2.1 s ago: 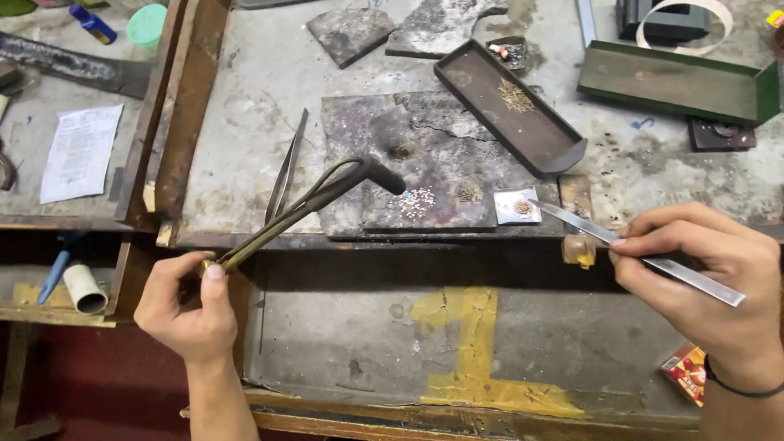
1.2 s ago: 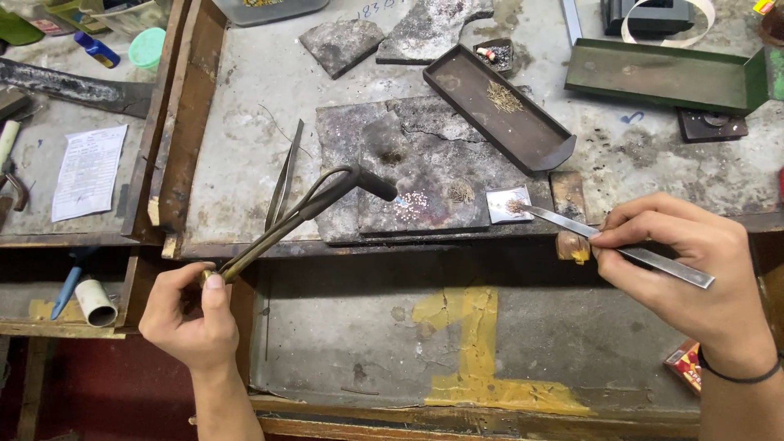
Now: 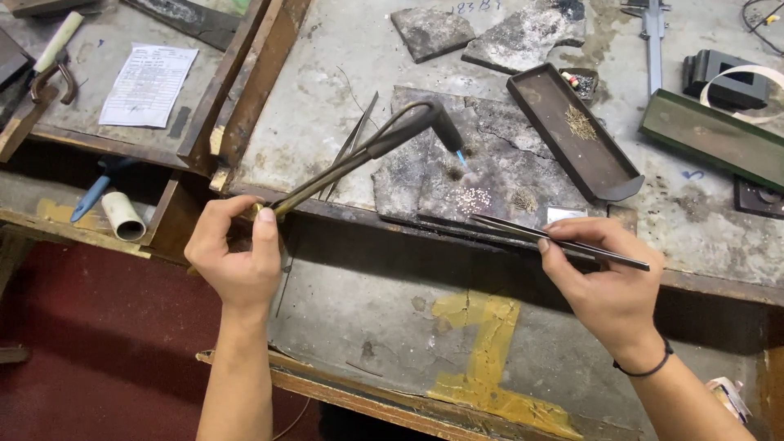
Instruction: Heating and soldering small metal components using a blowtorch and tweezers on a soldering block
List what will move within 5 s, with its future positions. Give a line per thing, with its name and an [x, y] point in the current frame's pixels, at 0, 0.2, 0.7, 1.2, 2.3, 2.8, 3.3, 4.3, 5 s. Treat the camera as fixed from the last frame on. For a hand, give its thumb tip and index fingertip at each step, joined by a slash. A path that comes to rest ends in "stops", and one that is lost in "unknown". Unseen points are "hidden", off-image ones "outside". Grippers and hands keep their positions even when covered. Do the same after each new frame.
brass blowtorch with black nozzle: [353, 159] [352, 157] [353, 160] [352, 162] [361, 177] [381, 197] [387, 198] [393, 197] [394, 196]
long steel tweezers: [560, 241] [556, 239] [554, 228] [580, 248] [616, 253] [602, 266] [598, 262] [589, 262] [591, 259]
left hand: [262, 209]/[260, 203] [261, 210]/[257, 203] [260, 209]/[259, 202] [260, 210]/[258, 201] [278, 213]/[273, 207] [301, 213]/[296, 209] [306, 215]/[301, 210] stops
right hand: [544, 239]/[551, 235] [539, 238]/[546, 231] [539, 228]/[539, 224] [563, 247]/[570, 240] [603, 254]/[619, 251] [587, 266]/[601, 265] [584, 263]/[597, 261] [578, 264]/[588, 259] [580, 260]/[588, 258]

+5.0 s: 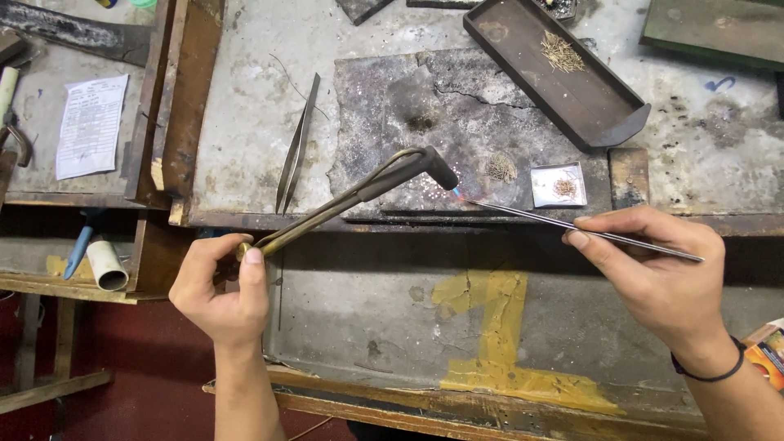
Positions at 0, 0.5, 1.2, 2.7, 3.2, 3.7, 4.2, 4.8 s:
brass blowtorch with black nozzle: [345, 200] [346, 199] [328, 192] [335, 194] [335, 192] [333, 194] [338, 198] [341, 192]
long steel tweezers: [587, 230] [586, 233] [699, 242] [614, 233] [613, 235] [613, 244] [586, 246] [558, 249]
right hand: [573, 233]/[583, 229] [570, 239]/[581, 232] [670, 235]/[685, 227] [605, 233]/[624, 228] [598, 235]/[618, 229] [601, 249]/[617, 240] [582, 256]/[592, 243] [554, 259]/[563, 249]

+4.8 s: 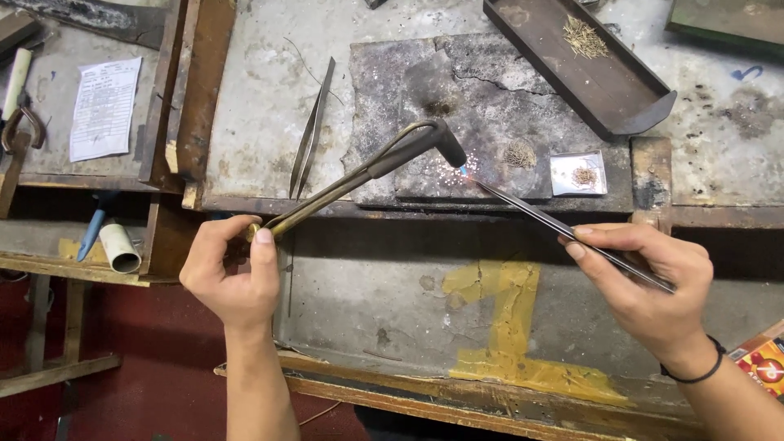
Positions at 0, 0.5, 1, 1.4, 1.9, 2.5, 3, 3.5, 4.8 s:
brass blowtorch with black nozzle: [356, 176] [358, 178] [355, 177] [338, 172] [370, 178] [374, 172] [375, 170] [375, 170] [348, 170]
long steel tweezers: [576, 238] [571, 239] [567, 239] [607, 238] [587, 239] [600, 230] [598, 225] [594, 223] [700, 227]
left hand: [260, 230]/[255, 222] [261, 230]/[257, 222] [258, 231]/[253, 223] [243, 230]/[241, 224] [273, 228]/[266, 220] [279, 226]/[273, 218] [279, 226]/[274, 217] [282, 225]/[275, 216] [257, 228]/[252, 222]
right hand: [571, 248]/[581, 238] [567, 248]/[577, 237] [561, 248]/[573, 237] [599, 244]/[614, 235] [579, 248]/[590, 239] [592, 233]/[603, 227] [590, 226]/[598, 224] [585, 223]/[595, 221] [707, 232]/[717, 226]

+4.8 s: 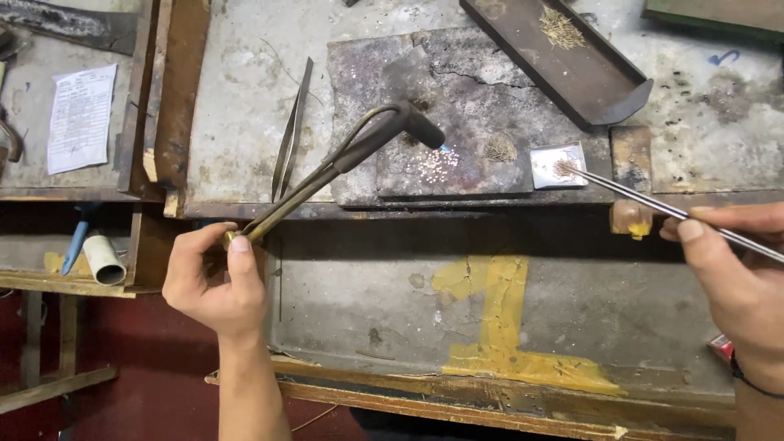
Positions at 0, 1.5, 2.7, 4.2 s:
brass blowtorch with black nozzle: [327, 173] [339, 175] [334, 171] [343, 185]
long steel tweezers: [680, 216] [572, 224] [559, 217] [577, 229]
right hand: [687, 220]/[696, 214] [568, 233]/[574, 227] [553, 219]/[563, 219] [571, 237]/[584, 228]

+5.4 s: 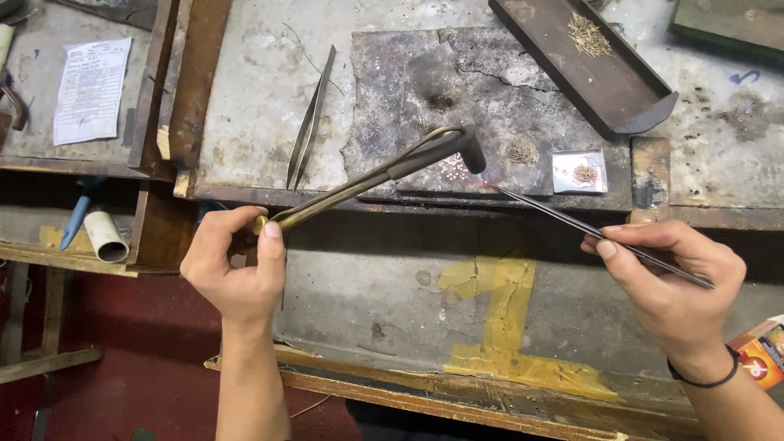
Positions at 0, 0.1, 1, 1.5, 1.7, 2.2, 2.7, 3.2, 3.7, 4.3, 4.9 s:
brass blowtorch with black nozzle: [371, 179] [372, 179] [370, 177] [368, 175] [365, 174] [359, 175] [349, 171] [352, 172] [352, 173] [362, 176] [374, 177]
long steel tweezers: [603, 236] [603, 236] [591, 240] [589, 239] [631, 242] [707, 225] [648, 232] [645, 229] [654, 239] [620, 242] [611, 243]
left hand: [268, 222]/[262, 213] [267, 222]/[261, 213] [268, 222]/[261, 213] [267, 223]/[261, 213] [261, 224]/[255, 215] [259, 224]/[256, 215] [251, 225]/[246, 216] [253, 226]/[248, 217] [252, 226]/[248, 217] [259, 225]/[255, 216] [271, 224]/[265, 213]
right hand: [599, 242]/[609, 238] [599, 241]/[608, 238] [587, 246]/[598, 240] [589, 250]/[597, 242] [622, 243]/[634, 235] [710, 229]/[725, 219] [637, 228]/[650, 224] [641, 224]/[653, 224] [645, 233]/[658, 234] [613, 244]/[623, 236] [605, 247]/[616, 239]

